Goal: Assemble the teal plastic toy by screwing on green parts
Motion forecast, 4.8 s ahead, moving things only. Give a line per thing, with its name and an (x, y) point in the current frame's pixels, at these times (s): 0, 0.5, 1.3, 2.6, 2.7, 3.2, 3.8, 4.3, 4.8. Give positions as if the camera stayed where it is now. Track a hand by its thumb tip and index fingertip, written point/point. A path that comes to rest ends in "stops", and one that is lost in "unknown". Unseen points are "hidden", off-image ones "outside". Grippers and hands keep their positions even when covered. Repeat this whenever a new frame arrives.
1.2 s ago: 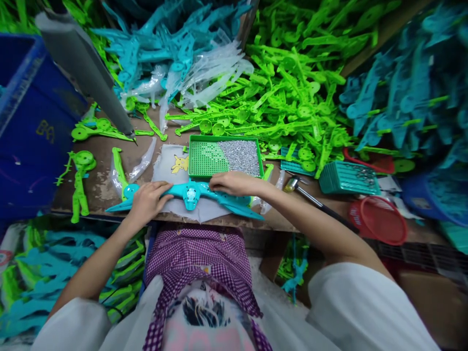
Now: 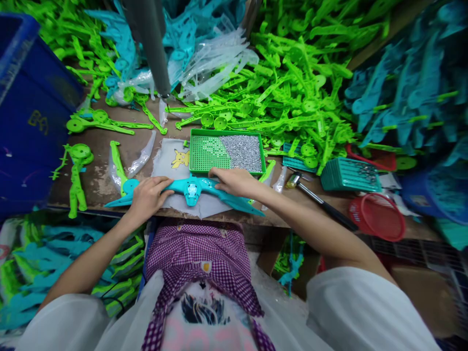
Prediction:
gray electric screwdriver: (150, 34) (150, 34) (227, 88) (283, 105) (302, 134) (255, 154) (290, 137) (254, 129) (261, 100)
left hand: (174, 190)/(173, 181) (172, 190)/(173, 180) (172, 191)/(173, 184) (173, 191)/(174, 183) (173, 192)/(175, 184) (173, 191)/(175, 184) (170, 192)/(170, 175) (131, 186)/(123, 184) (137, 187)/(135, 172)
right hand: (215, 186)/(209, 177) (210, 173)/(217, 164) (197, 101)/(198, 106) (269, 112)/(238, 119) (283, 143)/(241, 139) (242, 168)/(222, 162) (264, 159)/(229, 147) (233, 136)/(218, 137) (240, 116)/(222, 120)

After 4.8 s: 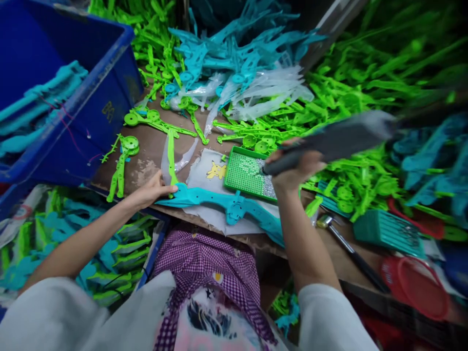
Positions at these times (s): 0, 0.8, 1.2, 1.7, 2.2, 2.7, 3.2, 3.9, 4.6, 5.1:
gray electric screwdriver: (333, 142) (286, 137) (341, 157) (219, 157) (217, 150) (295, 134) (285, 135) (284, 133) (232, 161) (207, 161)
right hand: (324, 157)/(289, 152) (282, 137)/(263, 142) (310, 170)/(267, 153) (200, 178)/(183, 169) (197, 169)/(179, 166) (284, 135)/(264, 140) (281, 136)/(260, 140) (279, 136)/(260, 140) (210, 183)/(184, 171) (184, 182)/(182, 179)

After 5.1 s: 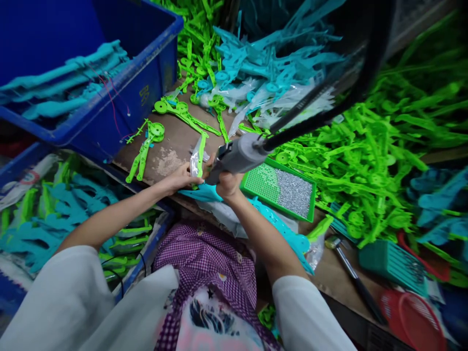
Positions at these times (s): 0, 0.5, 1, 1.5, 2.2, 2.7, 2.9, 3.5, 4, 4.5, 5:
teal plastic toy with green arms: (256, 207) (257, 207) (242, 205) (257, 211) (259, 209) (253, 209) (253, 210) (259, 211) (257, 210) (246, 211) (265, 214)
gray electric screwdriver: (238, 157) (258, 158) (280, 160) (296, 67) (296, 67) (297, 137) (296, 131) (260, 143) (243, 149) (285, 144) (288, 79)
left hand: (206, 184)/(199, 170) (207, 182)/(199, 171) (203, 177)/(198, 171) (199, 180)/(196, 166) (203, 178)/(199, 169) (206, 182)/(199, 169) (206, 182)/(199, 170) (207, 182)/(203, 173) (207, 184)/(201, 174) (208, 182)/(202, 174) (199, 177)/(198, 178)

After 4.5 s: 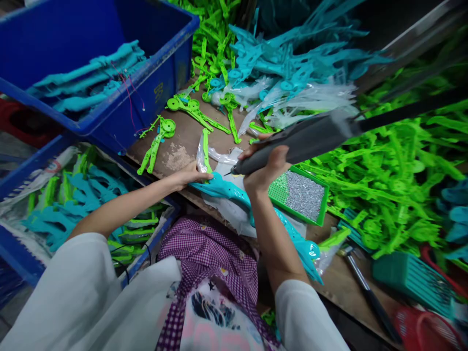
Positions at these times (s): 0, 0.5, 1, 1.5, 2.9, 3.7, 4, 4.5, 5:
teal plastic toy with green arms: (252, 208) (271, 211) (257, 203) (244, 205) (251, 199) (248, 195) (264, 210) (273, 207) (260, 204)
gray electric screwdriver: (296, 141) (302, 75) (302, 75) (302, 75) (302, 75) (302, 75) (302, 75) (302, 75) (307, 129)
left hand: (216, 178)/(210, 170) (206, 171)/(206, 172) (213, 176)/(205, 181) (210, 197)/(205, 193) (214, 210)/(207, 202) (223, 183)/(222, 181) (219, 184)/(219, 184) (225, 184)/(217, 185) (222, 180)/(218, 179)
right hand: (274, 143)/(247, 139) (222, 179)/(224, 179) (224, 169)/(218, 177) (207, 174)/(210, 179) (218, 165)/(218, 168) (216, 169)/(215, 164) (224, 194)/(226, 193) (300, 121)/(307, 108) (283, 130)/(258, 134)

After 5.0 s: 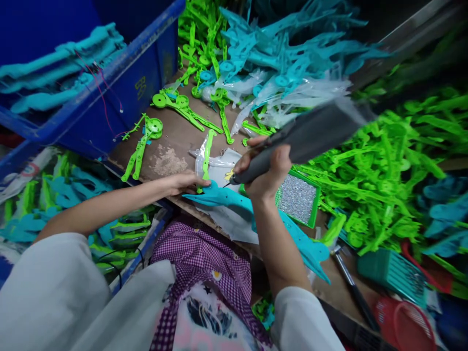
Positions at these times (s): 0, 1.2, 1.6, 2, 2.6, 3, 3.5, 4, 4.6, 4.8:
teal plastic toy with green arms: (252, 212) (261, 217) (261, 219) (250, 219) (264, 221) (263, 223) (269, 226) (302, 248) (301, 241) (282, 232)
gray electric screwdriver: (303, 138) hidden (264, 161) (345, 199) (355, 164) (347, 163) (385, 137) (284, 75) stops
left hand: (213, 186)/(209, 185) (212, 190)/(208, 187) (213, 191)/(209, 187) (195, 192)/(196, 176) (200, 195)/(202, 192) (198, 200)/(201, 196) (206, 205)/(202, 194) (234, 205)/(242, 180) (229, 199)/(229, 186) (218, 202)/(216, 194)

